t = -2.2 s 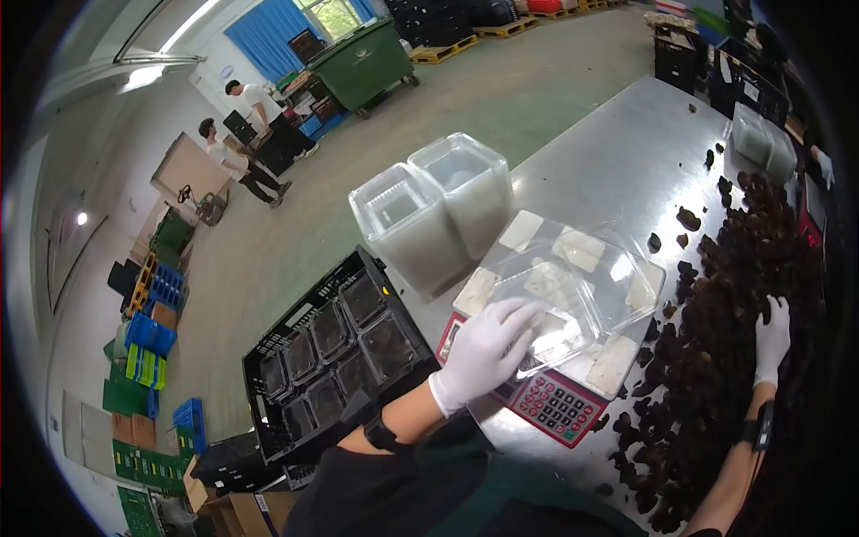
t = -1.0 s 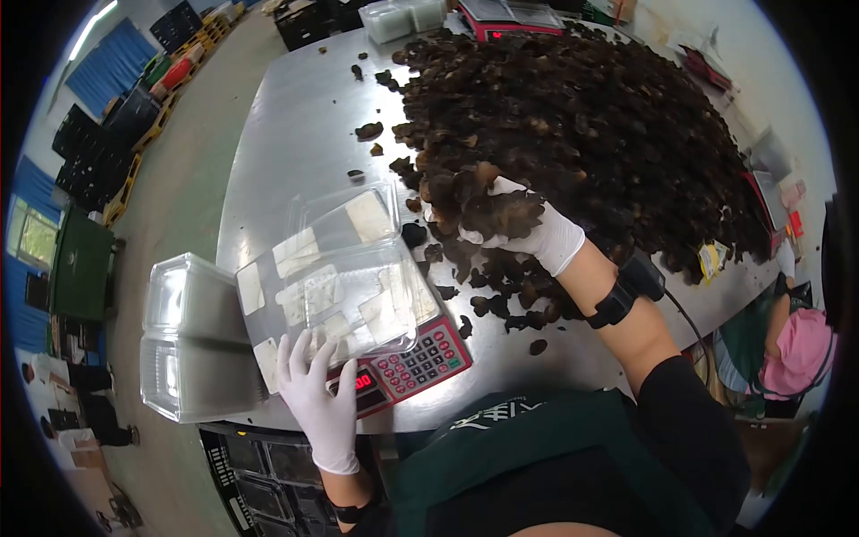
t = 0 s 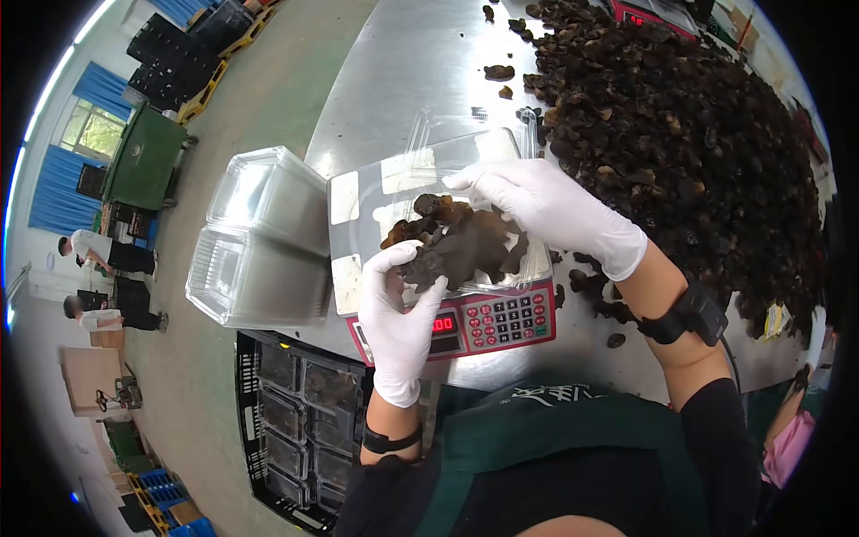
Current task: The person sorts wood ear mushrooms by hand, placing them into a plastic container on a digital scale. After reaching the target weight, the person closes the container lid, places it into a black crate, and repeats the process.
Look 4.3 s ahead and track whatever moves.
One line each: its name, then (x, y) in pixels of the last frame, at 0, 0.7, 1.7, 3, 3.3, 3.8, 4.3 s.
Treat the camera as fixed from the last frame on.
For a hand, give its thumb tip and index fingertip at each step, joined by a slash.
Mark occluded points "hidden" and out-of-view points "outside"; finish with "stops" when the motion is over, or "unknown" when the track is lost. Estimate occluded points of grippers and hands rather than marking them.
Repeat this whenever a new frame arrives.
clear plastic clamshell container: (456, 222) (468, 220) (499, 200) (472, 208) stops
handful of wood ear mushrooms: (456, 244) (469, 232) stops
small clump of wood ear mushrooms: hidden hidden hidden hidden (478, 222) (351, 209) hidden
left hand: (443, 283)/(410, 251) (402, 259)/(387, 226) (478, 261)/(476, 198) (442, 241)/(454, 191) (477, 223)/(477, 205) (316, 210)/(341, 185) (669, 307)/(674, 291)
right hand: (476, 189)/(461, 189) (563, 158)/(540, 164) (597, 210)/(610, 157) (524, 130)/(506, 134) (506, 115)/(497, 125) (448, 264)/(412, 195) (712, 310)/(701, 299)

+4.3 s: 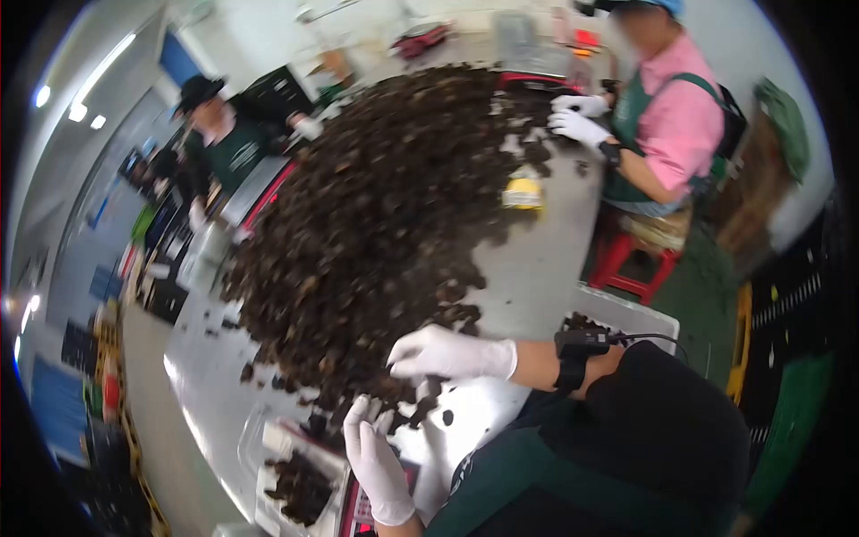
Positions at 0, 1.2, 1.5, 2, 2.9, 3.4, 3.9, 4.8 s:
clear plastic clamshell container: (293, 473) (293, 473) (293, 473) (293, 473) (293, 473) (293, 473) (295, 477) (297, 489)
left hand: (360, 422)/(364, 402) (423, 504)/(421, 489) (320, 525)/(311, 515) (275, 497)/(265, 494) (259, 518)/(245, 509) (228, 483)/(223, 476) (248, 459)/(235, 458) outside/(290, 531)
right hand: (394, 368)/(391, 368) (412, 393)/(415, 392) (398, 409)/(400, 407) (367, 387)/(368, 387) (274, 461)/(260, 459) (350, 481)/(361, 481) (330, 482)/(345, 493) (334, 466)/(348, 469)

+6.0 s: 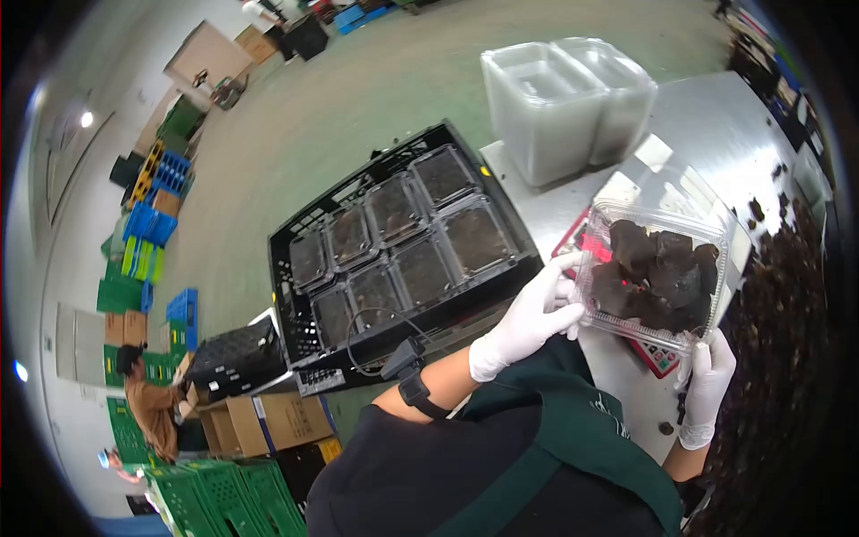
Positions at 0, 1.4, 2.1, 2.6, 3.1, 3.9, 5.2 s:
clear plastic clamshell container: (655, 275) (420, 263) hidden hidden hidden hidden hidden
clear plastic clamshell container: hidden hidden (585, 91) (721, 55) (725, 248) (728, 239) (705, 229)
handful of wood ear mushrooms: (658, 275) (421, 263) hidden hidden hidden hidden hidden
left hand: (583, 307)/(583, 259) (397, 293)/(390, 295) (578, 84)/(574, 86) (691, 50)/(699, 25) (698, 271)/(725, 244) (687, 252)/(712, 219) (633, 205)/(660, 187)
right hand: (699, 344)/(693, 357) (677, 353)/(656, 352) (667, 483)/(667, 479) (669, 479)/(669, 476) (685, 476)/(692, 472) (748, 342)/(766, 325) (780, 373)/(780, 372)

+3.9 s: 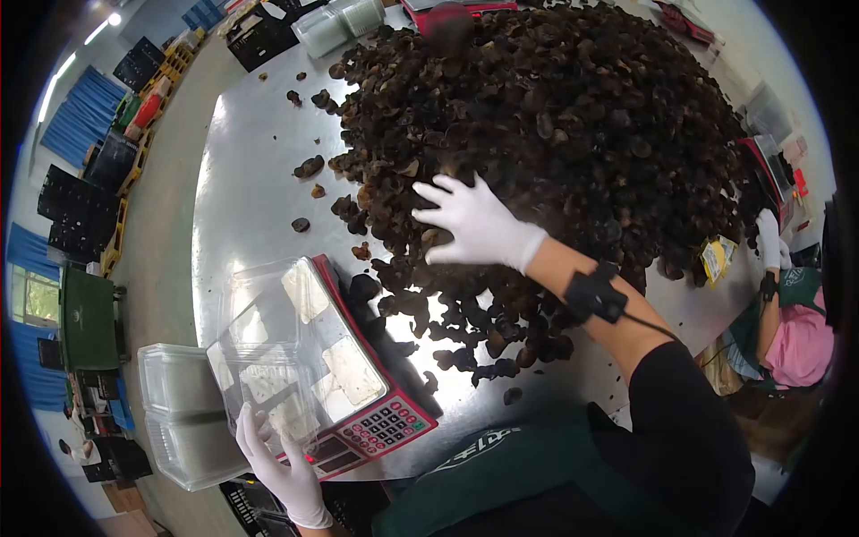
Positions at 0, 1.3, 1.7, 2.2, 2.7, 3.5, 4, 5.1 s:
clear plastic clamshell container: (275, 352) (268, 377) (277, 370) (265, 379) (249, 399) (245, 378) (274, 353) (264, 377)
handful of wood ear mushrooms: hidden (507, 193) (480, 243) (403, 269) (278, 379) (280, 379) (292, 369) (292, 369)
left hand: (280, 436)/(245, 406) (251, 456)/(231, 435) (277, 448)/(270, 439) (296, 448)/(280, 439) (277, 446)/(270, 446) (266, 408)/(226, 383) (276, 415)/(267, 368) (246, 434)/(224, 407)
right hand: (437, 255)/(423, 213) (493, 198)/(494, 193) (477, 230)/(453, 232) (370, 267)/(348, 272) (248, 403)/(239, 392) (249, 395)/(223, 359) (433, 300)/(422, 238) (331, 257)/(323, 268)

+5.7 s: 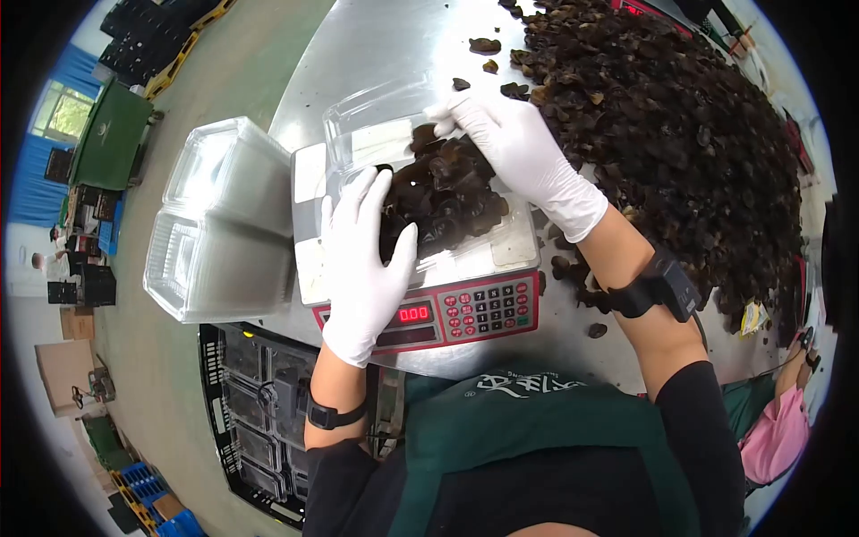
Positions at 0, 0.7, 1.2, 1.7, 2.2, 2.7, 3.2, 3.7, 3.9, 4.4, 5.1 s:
clear plastic clamshell container: (423, 181) (416, 194) (428, 177) (421, 180) (432, 182) (432, 182) (434, 179) (419, 181) (432, 202) (426, 193) (432, 198)
handful of wood ear mushrooms: (440, 204) (440, 204) (440, 204) (440, 204) (440, 204) (440, 204) (440, 204) (440, 204) (440, 204) (424, 186) (429, 192)
wood ear mushroom piece: hidden hidden hidden (500, 149) (406, 107) (589, 172) hidden hidden hidden hidden hidden
left hand: (408, 233)/(387, 175) (261, 181)/(252, 146) (334, 110)/(315, 97) (335, 116)/(327, 97) (380, 113)/(382, 89) (299, 148)/(301, 129) (349, 112)/(323, 97) (308, 125)/(307, 79) (348, 207)/(353, 150) (358, 262)/(329, 214) (364, 265)/(356, 234)
right hand: (455, 116)/(439, 117) (527, 108)/(513, 131) (506, 148)/(488, 132) (516, 159)/(467, 132) (474, 102)/(452, 112) (588, 88)/(524, 107) (574, 210)/(543, 227) (474, 209)/(465, 177) (466, 184)/(464, 165) (512, 202)/(501, 173) (517, 229)/(495, 201)

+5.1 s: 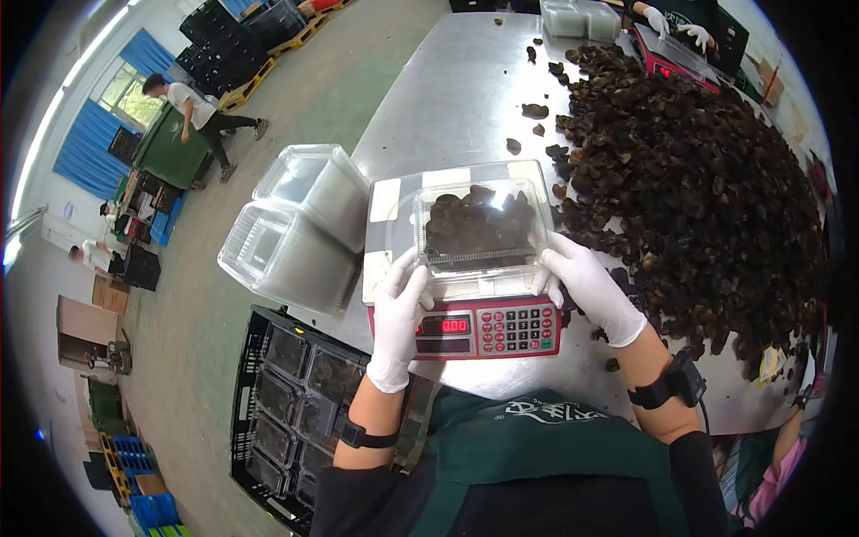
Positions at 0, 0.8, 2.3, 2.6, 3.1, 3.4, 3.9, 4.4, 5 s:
clear plastic clamshell container: (481, 231) (475, 240) (502, 261) (462, 304) (318, 447) (318, 467) hidden hidden hidden
clear plastic clamshell container: hidden hidden hidden hidden hidden hidden (298, 219) (288, 193) (490, 216)
handful of wood ear mushrooms: (479, 224) (475, 231) (487, 277) (443, 329) (315, 453) (317, 468) hidden hidden hidden
left hand: (422, 270)/(418, 248) (423, 280)/(409, 246) (443, 354)/(410, 305) (405, 418)/(374, 356) (288, 456)/(285, 427) (308, 477)/(309, 473) (277, 235)/(275, 236) (241, 203)/(236, 210) (473, 268)/(472, 263)
right hand: (542, 254)/(529, 235) (541, 256)/(528, 229) (569, 285)/(549, 246) (531, 324)/(510, 274) (441, 369)/(423, 370) (632, 300)/(608, 290) (715, 331)/(692, 319) (723, 311)/(720, 297) (654, 274)/(662, 261)

